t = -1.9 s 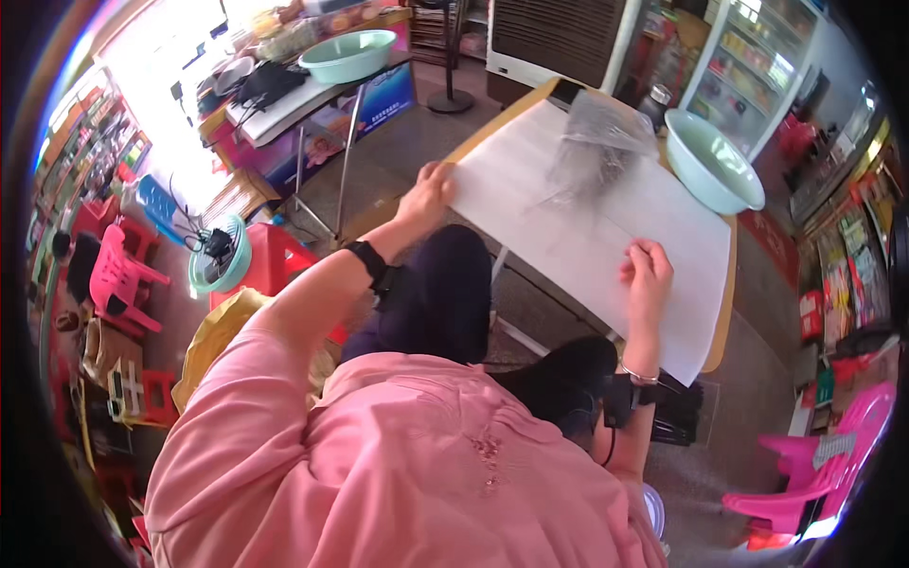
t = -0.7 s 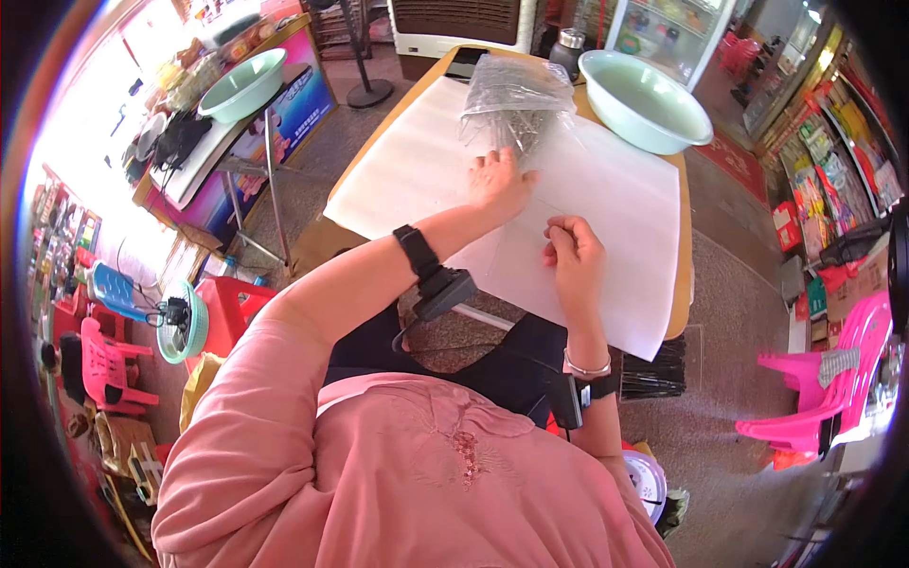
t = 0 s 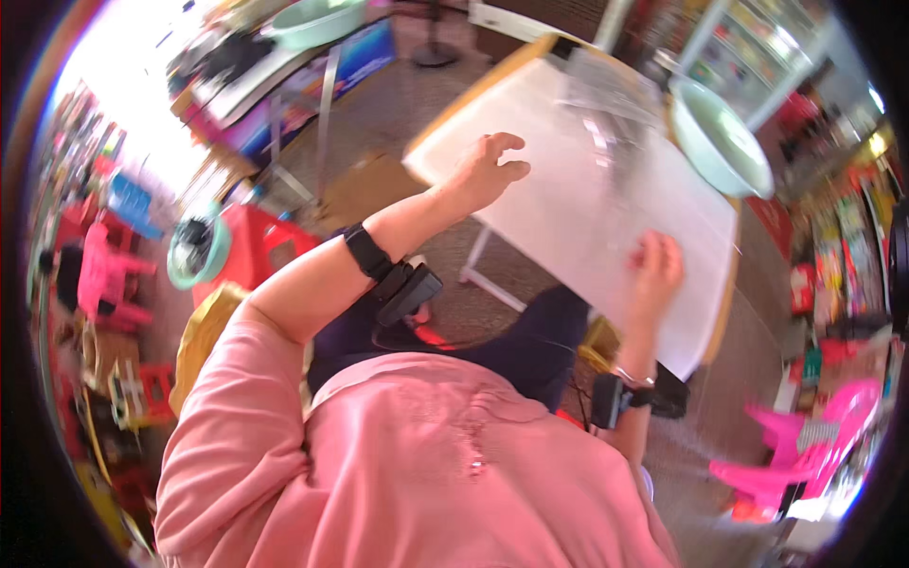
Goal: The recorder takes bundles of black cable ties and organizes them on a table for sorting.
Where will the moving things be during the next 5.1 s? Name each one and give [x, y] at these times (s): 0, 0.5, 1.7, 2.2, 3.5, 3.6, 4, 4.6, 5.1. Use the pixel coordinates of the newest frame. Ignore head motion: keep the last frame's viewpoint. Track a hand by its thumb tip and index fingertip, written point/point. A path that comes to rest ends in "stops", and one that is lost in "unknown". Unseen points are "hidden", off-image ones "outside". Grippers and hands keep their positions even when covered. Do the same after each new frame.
bundle of black rods: hidden [265, 340] [301, 354] [296, 349] [239, 356] [239, 359] [180, 339] [176, 231] outside
hinged black rod: hidden hidden hidden hidden [177, 327] [177, 326] [124, 309] hidden hidden
left hand: [525, 169]/[515, 143] [223, 267]/[224, 262] [291, 349]/[277, 368] [287, 346]/[273, 365] [234, 370]/[243, 356] [236, 375]/[237, 355] [173, 342]/[179, 327] [168, 204]/[186, 198] outside
right hand: [654, 238]/[648, 236] [350, 243]/[349, 246] [286, 337]/[312, 325] [292, 342]/[313, 324] [232, 374]/[236, 352] [241, 378]/[238, 345] [185, 344]/[179, 336] [180, 217]/[180, 206] outside

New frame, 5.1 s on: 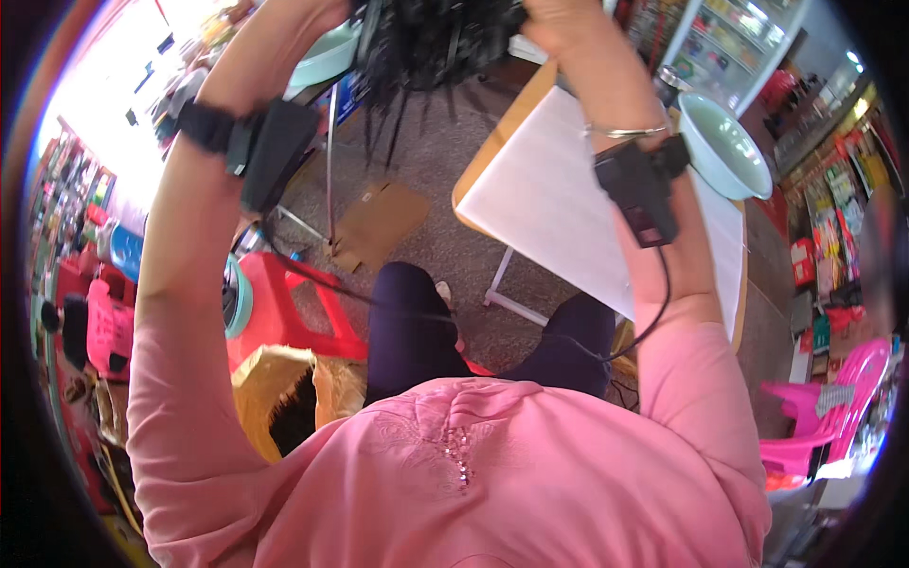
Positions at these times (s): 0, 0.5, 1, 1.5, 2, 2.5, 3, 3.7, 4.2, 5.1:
bundle of black rods: [433, 35] [594, 125] [557, 174] [558, 176] [558, 178] [567, 177] [555, 177] [553, 176] [544, 167] [536, 168]
left hand: outside [600, 118]/[602, 114] [571, 163]/[556, 155] [559, 157]/[519, 121] [563, 163]/[547, 131] [543, 138]/[524, 122] [517, 153]/[519, 119] [522, 142]/[519, 119] [512, 124]/[504, 109] [492, 107]/[490, 103]
right hand: outside [604, 137]/[596, 120] [572, 177]/[582, 157] [585, 184]/[612, 173] [589, 186]/[610, 172] [602, 185]/[613, 172] [590, 186]/[607, 173] [588, 182]/[606, 170] [580, 173]/[599, 159] [572, 170]/[594, 157]

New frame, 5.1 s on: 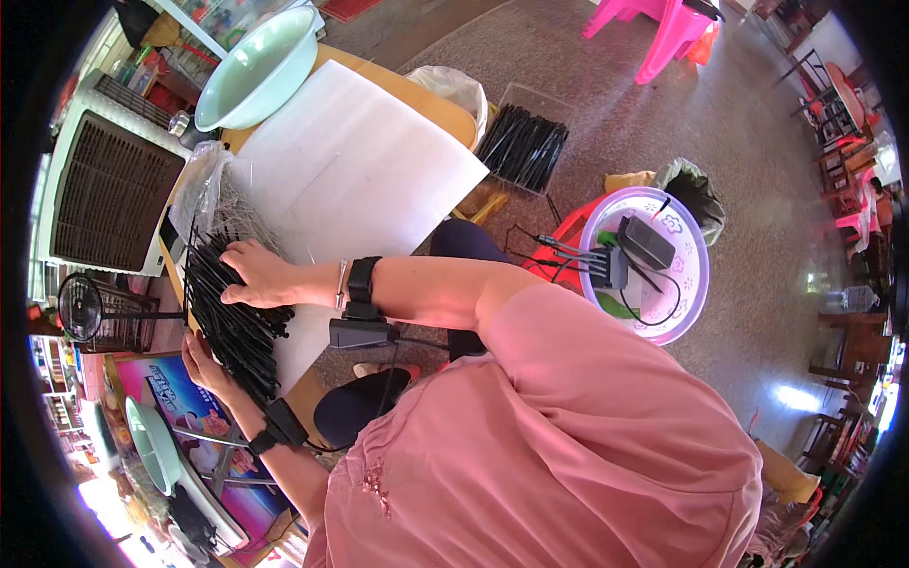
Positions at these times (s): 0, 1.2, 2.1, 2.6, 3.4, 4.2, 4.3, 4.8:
bundle of black rods: [237, 312] [245, 295] [252, 282] [246, 298] [243, 302] stops
left hand: [188, 337]/[188, 329] [202, 321]/[206, 318] [216, 307]/[210, 332] [208, 330]/[202, 335] [212, 334]/[207, 333] [218, 344]/[207, 343] [217, 344]/[205, 344] [198, 313]/[190, 312]
right hand: [228, 303]/[226, 261] [252, 252]/[246, 232] [258, 237]/[254, 231] [252, 249]/[249, 243] [251, 253]/[249, 246] [260, 196]/[257, 192] [265, 173]/[263, 172] [286, 147]/[290, 150]

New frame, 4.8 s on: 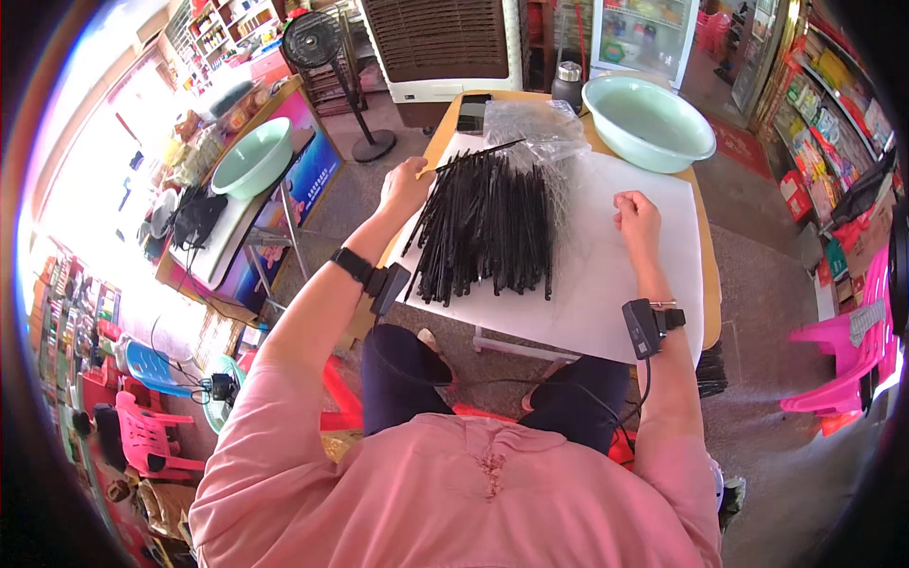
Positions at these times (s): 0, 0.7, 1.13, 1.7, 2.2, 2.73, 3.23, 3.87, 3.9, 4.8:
hinged black rod: [473, 155] [460, 127] [454, 137] [427, 84] [592, 201] [533, 205] [538, 221] [524, 246] [525, 246] [615, 223]
thin metal wire: hidden hidden hidden hidden hidden [576, 274] [571, 312] hidden hidden [659, 213]
left hand: [432, 176]/[423, 165] [418, 139]/[422, 133] [416, 145]/[417, 134] [410, 95]/[415, 92] [554, 248]/[557, 241] [504, 272]/[507, 265] [505, 289]/[511, 280] [491, 316]/[500, 307] [494, 316]/[503, 306] [593, 273]/[599, 266]
right hand: [619, 195]/[616, 199] [611, 200]/[609, 202] [611, 200]/[608, 202] [614, 194]/[612, 198] [586, 211]/[573, 211] [591, 212]/[587, 216] [589, 294]/[584, 292] [611, 309]/[607, 302] [611, 309]/[609, 303] [649, 222]/[646, 223]

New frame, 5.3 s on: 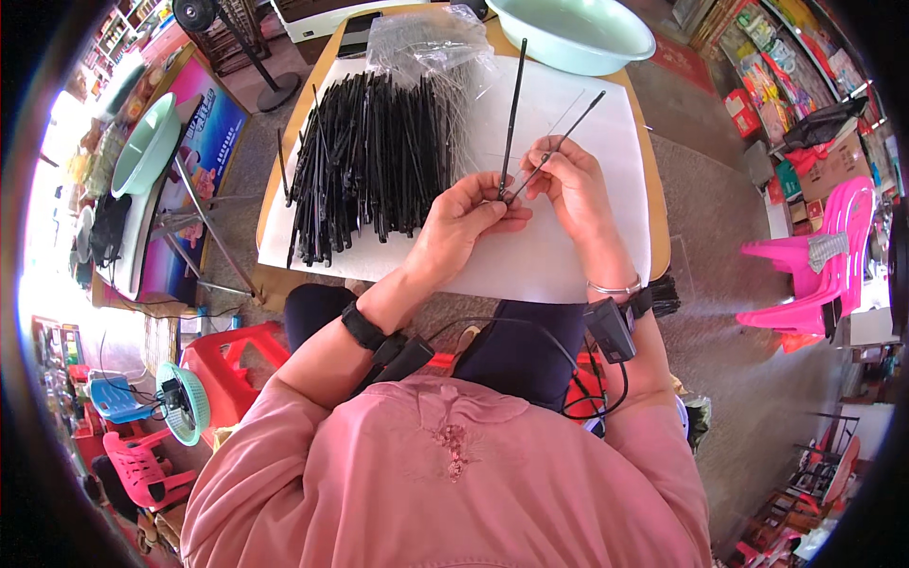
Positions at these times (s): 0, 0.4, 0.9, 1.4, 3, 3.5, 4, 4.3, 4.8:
hinged black rod: [525, 145] [530, 153] [533, 166] [509, 170] [553, 138] [612, 171] stops
left hand: [499, 203]/[511, 184] [500, 206]/[512, 182] [503, 204]/[508, 191] [503, 197]/[498, 200] [531, 216]/[525, 196] [476, 247]/[479, 234] [412, 262]/[416, 247] [352, 256]/[354, 244] [315, 185]/[308, 171]
right hand: [541, 152]/[536, 153] [536, 155]/[533, 154] [534, 159]/[532, 159] [543, 171]/[533, 155] [538, 168]/[535, 148] [535, 155]/[538, 145] [531, 179]/[533, 179] [538, 180]/[539, 177] [540, 179]/[545, 177]

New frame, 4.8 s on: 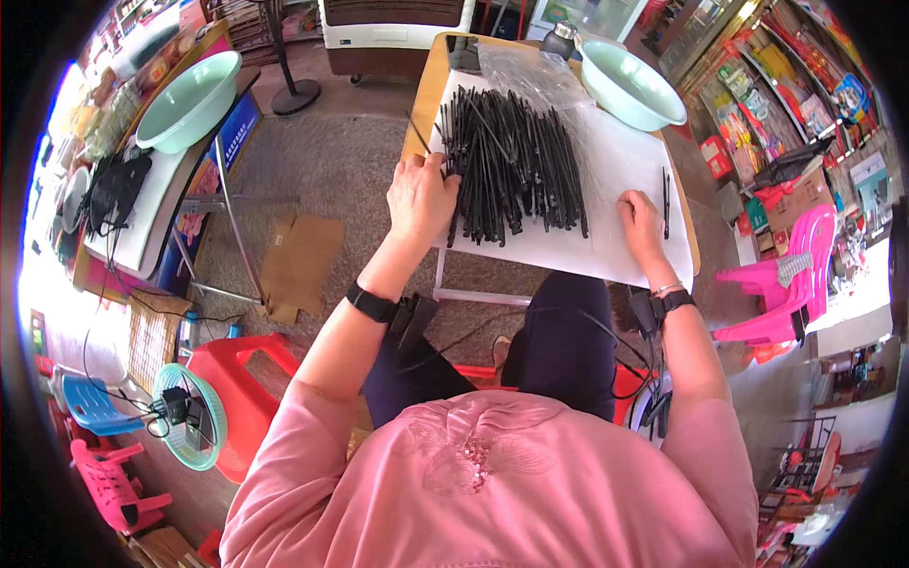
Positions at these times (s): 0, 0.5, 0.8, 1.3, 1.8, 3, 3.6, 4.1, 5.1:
hinged black rod: [425, 143] [447, 148] [449, 137] [492, 124] [485, 133] [512, 166] [598, 180] [607, 170] [622, 188]
thin metal wire: hidden hidden hidden hidden hidden hidden hidden [635, 237] [663, 193]
left hand: [449, 177]/[439, 163] [434, 186]/[439, 167] [445, 165]/[441, 154] [497, 162]/[490, 147] [470, 161]/[463, 147] [466, 188]/[465, 179] [575, 226]/[573, 221] [591, 224]/[586, 214] [604, 234]/[600, 224]
right hand: [624, 203]/[625, 202] [624, 203]/[626, 203] [623, 204]/[624, 204] [618, 206]/[616, 207] [630, 212]/[627, 208] [530, 186]/[514, 164] [621, 199]/[626, 196] [629, 223]/[618, 217] [643, 201]/[637, 196]

